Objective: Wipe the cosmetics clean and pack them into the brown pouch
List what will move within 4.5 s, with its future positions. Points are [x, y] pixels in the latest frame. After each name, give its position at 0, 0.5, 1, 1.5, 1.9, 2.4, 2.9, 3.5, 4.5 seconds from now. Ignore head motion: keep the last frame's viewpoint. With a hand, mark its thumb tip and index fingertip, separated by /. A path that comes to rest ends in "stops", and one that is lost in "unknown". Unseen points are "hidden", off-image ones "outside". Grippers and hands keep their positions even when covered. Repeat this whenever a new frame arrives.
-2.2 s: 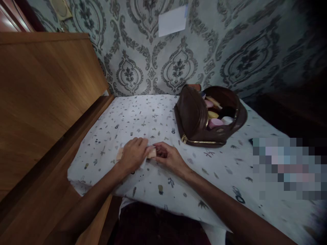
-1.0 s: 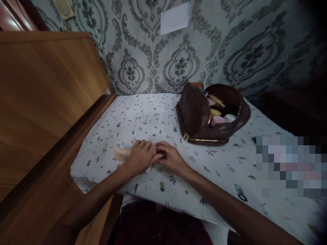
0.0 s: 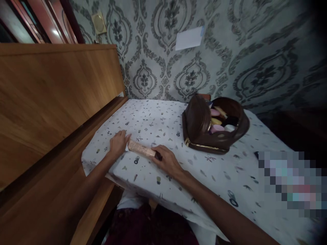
peach cosmetic tube: [143, 150] [137, 145] [142, 148] [138, 143] [146, 144] [145, 137] [150, 139] [153, 139] [158, 130]
white wipe: [127, 146] [151, 148] [126, 144] [157, 146] [131, 144] [156, 146] [138, 133] [140, 133] [146, 125]
left hand: [129, 134]/[126, 136] [146, 154]/[153, 145] [123, 145]/[127, 140] [147, 153]/[156, 145] [128, 137]/[132, 131] [151, 146]/[158, 139] [136, 131]/[140, 128] [139, 133]/[143, 127] [148, 117]/[150, 114]
right hand: [152, 157]/[150, 151] [154, 153]/[152, 146] [154, 157]/[150, 149] [156, 152]/[155, 143] [157, 150]/[156, 148] [158, 149]/[157, 146] [160, 149]/[157, 140] [160, 147]/[158, 141] [167, 137]/[165, 138]

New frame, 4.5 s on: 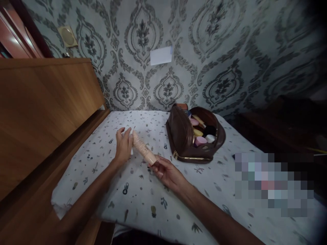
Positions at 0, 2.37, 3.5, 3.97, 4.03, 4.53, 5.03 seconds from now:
peach cosmetic tube: [144, 150] [192, 143] [209, 116] [214, 106] [211, 106] [206, 117] [201, 118]
white wipe: [131, 144] [162, 165] hidden hidden hidden [164, 173] [166, 172]
left hand: [132, 136]/[133, 131] [173, 150]/[167, 153] unknown
right hand: [155, 157]/[152, 157] [187, 155]/[178, 148] [199, 121]/[205, 116] [205, 119]/[202, 103] [204, 119]/[202, 105] [196, 120]/[202, 114] [194, 122]/[198, 118]

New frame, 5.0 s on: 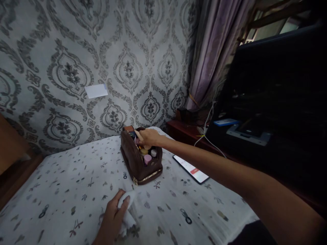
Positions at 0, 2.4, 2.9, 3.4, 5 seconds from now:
white wipe: [127, 214] [82, 196] [85, 204] [84, 206] hidden
left hand: [132, 197]/[129, 201] [82, 198]/[74, 185] [77, 215]/[85, 202] [84, 201]/[80, 188] [126, 126]/[128, 131]
right hand: [138, 143]/[141, 139] [156, 174]/[154, 178] [155, 175]/[152, 179] [154, 176]/[153, 181] [143, 127]/[139, 128]

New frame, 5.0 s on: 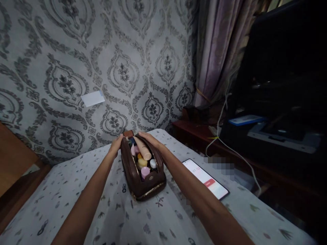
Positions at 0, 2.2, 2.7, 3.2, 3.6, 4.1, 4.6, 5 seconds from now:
left hand: [124, 133]/[127, 138] [131, 131]/[130, 127] [135, 133]/[136, 133] [136, 148]/[140, 138] [135, 159]/[139, 145] [141, 171]/[135, 153] [146, 172]/[139, 154] [145, 172]/[139, 154]
right hand: [139, 133]/[136, 135] [137, 136]/[135, 132] [136, 137]/[133, 134] [140, 145]/[137, 138] [146, 152]/[141, 143] [154, 171]/[147, 149] [154, 164]/[149, 150] [153, 167]/[148, 153]

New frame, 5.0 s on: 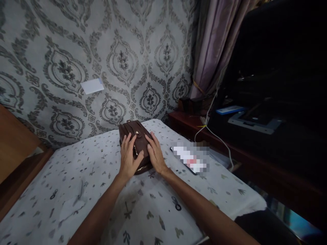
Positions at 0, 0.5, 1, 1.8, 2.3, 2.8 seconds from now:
right hand: [148, 145]/[144, 135] [148, 146]/[144, 135] [147, 148]/[142, 138] [145, 150]/[141, 138] [148, 144]/[147, 133] [137, 126]/[137, 124]

